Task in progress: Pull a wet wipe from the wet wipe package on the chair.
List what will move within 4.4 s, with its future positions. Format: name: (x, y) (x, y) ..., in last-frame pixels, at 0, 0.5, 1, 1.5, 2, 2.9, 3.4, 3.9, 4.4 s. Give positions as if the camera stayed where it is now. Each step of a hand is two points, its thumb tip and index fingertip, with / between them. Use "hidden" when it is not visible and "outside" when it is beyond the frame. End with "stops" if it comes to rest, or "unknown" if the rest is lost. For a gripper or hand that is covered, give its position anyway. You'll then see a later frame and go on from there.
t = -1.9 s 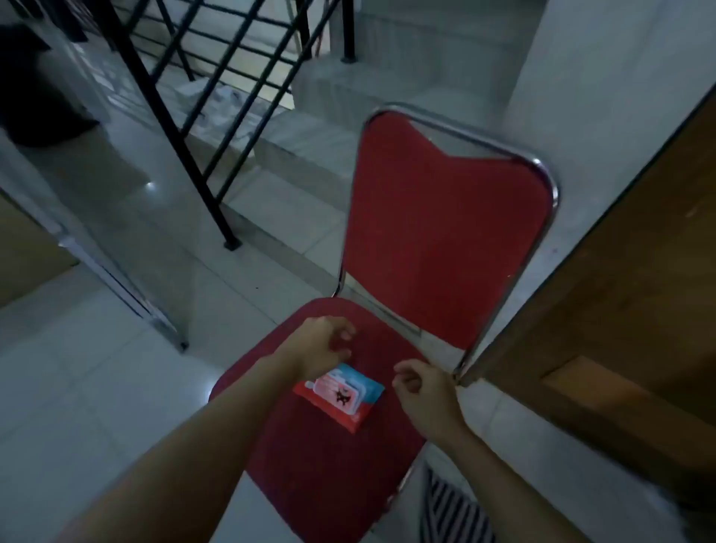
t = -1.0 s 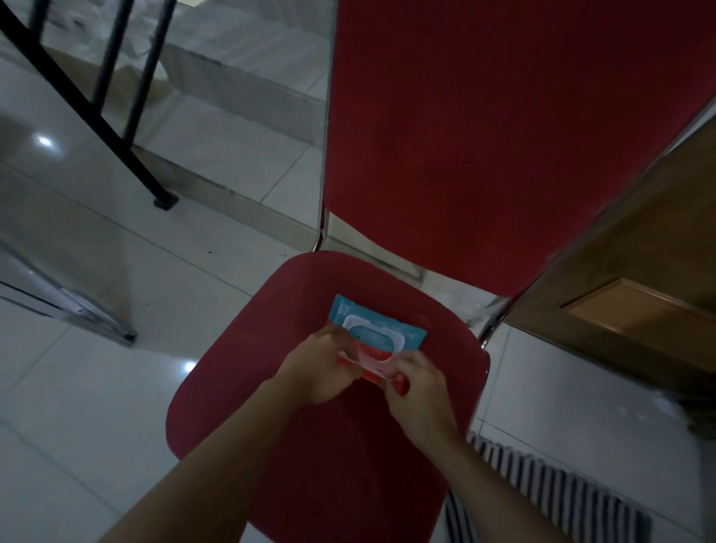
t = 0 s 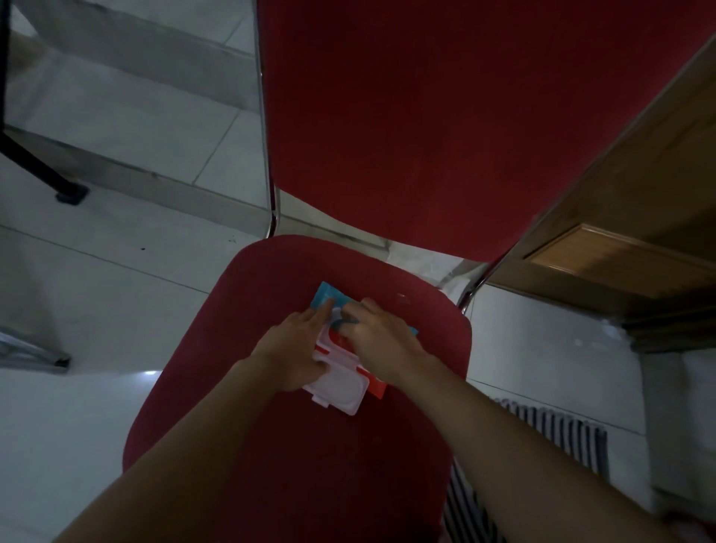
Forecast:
white wet wipe: hidden hidden hidden hidden hidden (362, 342) (361, 341) (360, 340) (370, 323)
left hand: (332, 359)/(335, 291) (342, 337)/(344, 303) (347, 333)/(341, 310) (339, 333)/(342, 309) (341, 336)/(341, 306) (342, 343)/(338, 310) (343, 344)/(352, 316) (356, 338)/(353, 311) (359, 340)/(354, 315)
right hand: (360, 333)/(342, 324) (392, 360)/(381, 362) (361, 337)/(371, 329) (363, 335)/(364, 338) (360, 342)/(365, 343) (385, 343)/(372, 333) (358, 334)/(357, 329) (367, 329)/(359, 336) (394, 291)/(383, 294)

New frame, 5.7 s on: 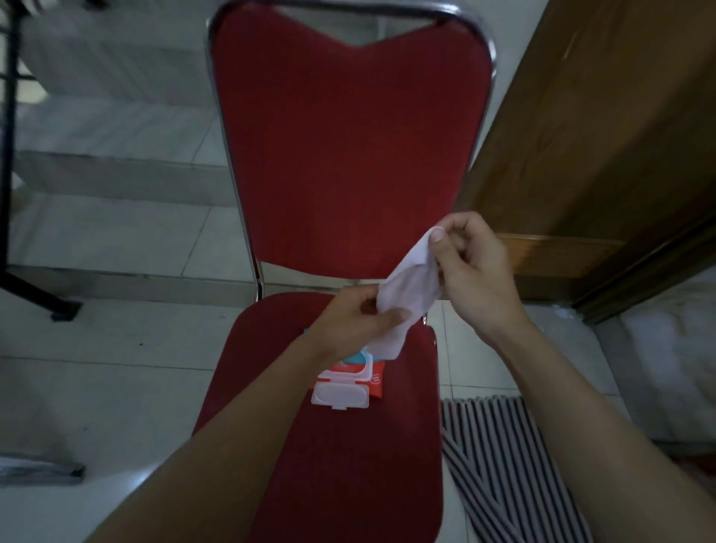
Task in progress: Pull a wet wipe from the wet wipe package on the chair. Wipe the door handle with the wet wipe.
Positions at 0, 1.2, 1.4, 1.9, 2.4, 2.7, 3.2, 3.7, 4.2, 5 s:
white wet wipe: (408, 293) outside outside outside outside outside outside outside outside outside

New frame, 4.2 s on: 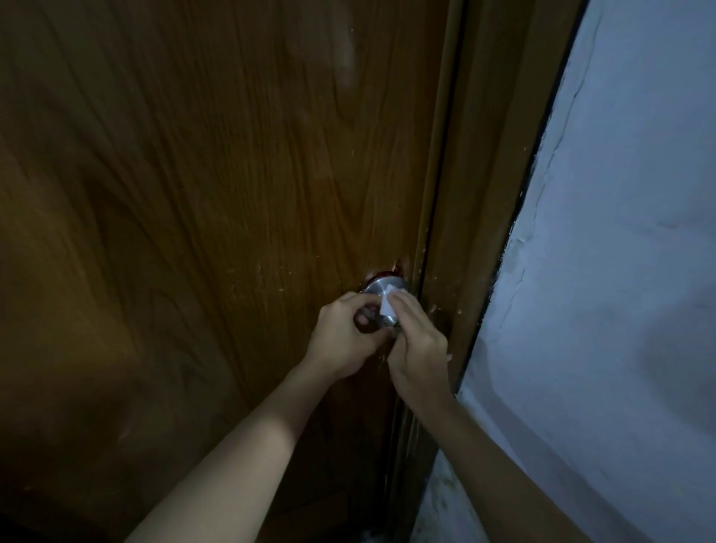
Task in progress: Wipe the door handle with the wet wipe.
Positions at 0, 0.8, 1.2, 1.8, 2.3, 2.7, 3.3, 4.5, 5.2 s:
white wet wipe: (389, 305) (385, 304) (383, 305) (404, 307) (400, 302) (392, 305) (386, 331) (368, 347) (372, 331)
left hand: (396, 327)/(387, 293) (342, 323)/(333, 248) (322, 320)/(320, 244) (345, 320)/(343, 264) (366, 326)/(365, 277) (365, 327)/(368, 280) (361, 337)/(366, 279) (365, 351)/(370, 348) (349, 308)/(384, 310)
right hand: (398, 318)/(391, 297) (384, 331)/(384, 297) (375, 332)/(374, 301) (401, 335)/(400, 291) (390, 323)/(395, 282) (390, 336)/(388, 296) (395, 340)/(381, 323) (419, 329)/(397, 291) (413, 313)/(400, 288)

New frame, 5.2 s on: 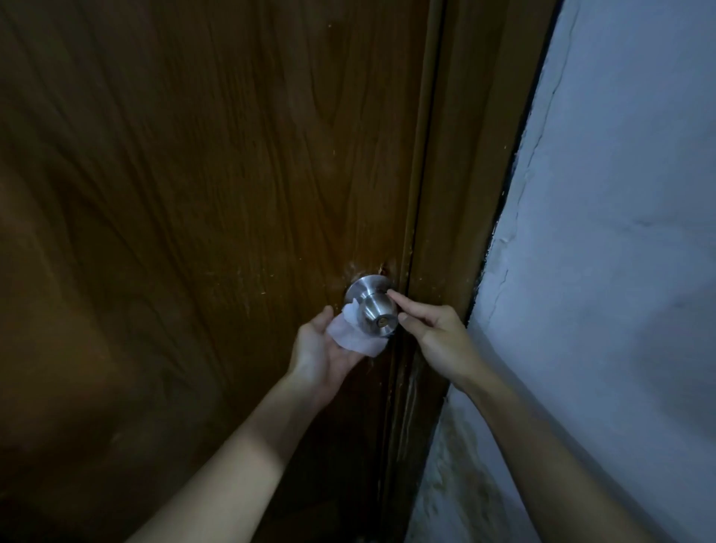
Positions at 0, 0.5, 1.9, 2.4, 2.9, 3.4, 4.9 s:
white wet wipe: (356, 333) (361, 337) (367, 331) (369, 358) (406, 359) (381, 317) (377, 294)
left hand: (333, 309)/(369, 311) (360, 320)/(373, 313) (373, 327)/(369, 314) (366, 346)/(381, 340) (403, 374)/(397, 348) (325, 307)/(366, 320) (377, 306)/(384, 303)
right hand: (398, 315)/(385, 289) (396, 317)/(389, 291) (400, 327)/(386, 301) (402, 326)/(388, 297) (401, 350)/(400, 338) (363, 347)/(352, 333) (385, 308)/(371, 286)

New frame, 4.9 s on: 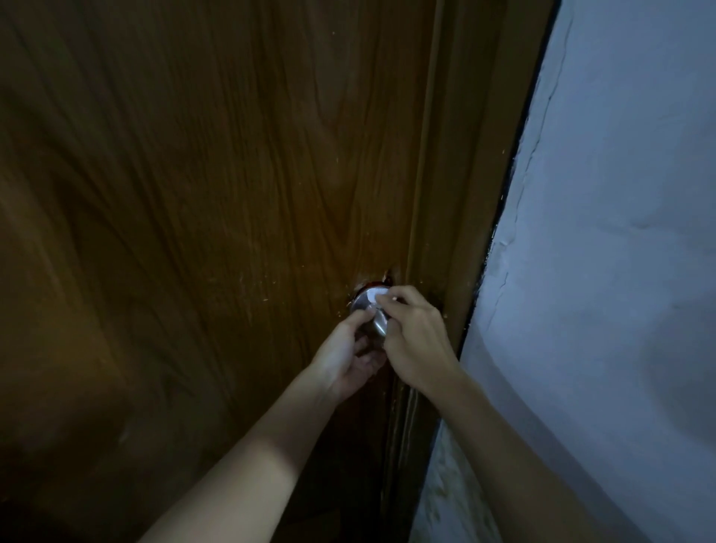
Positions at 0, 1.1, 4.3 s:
white wet wipe: (378, 297) (366, 346) hidden
left hand: (378, 309)/(385, 306) (374, 316)/(399, 323) (346, 340)/(360, 299)
right hand: (386, 311)/(372, 289) (370, 330)/(365, 322) (365, 325)/(384, 304)

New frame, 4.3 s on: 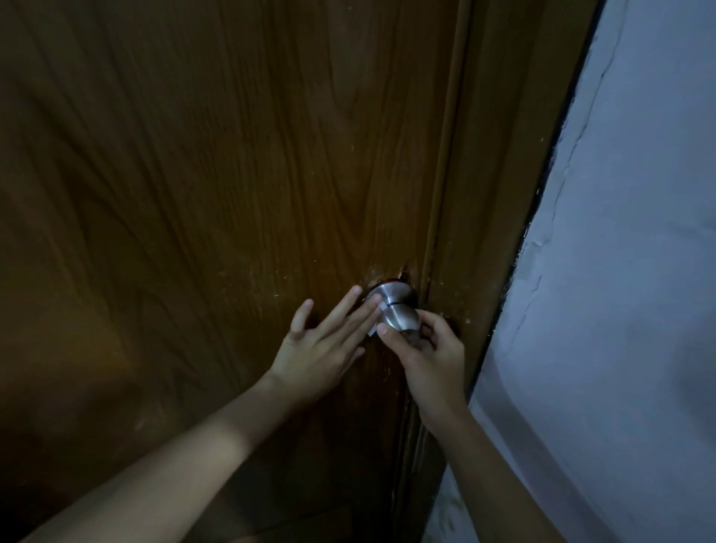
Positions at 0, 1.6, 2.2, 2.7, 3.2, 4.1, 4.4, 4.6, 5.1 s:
white wet wipe: hidden hidden hidden (418, 299) (409, 306) (390, 351) (427, 339) (409, 340) (417, 334)

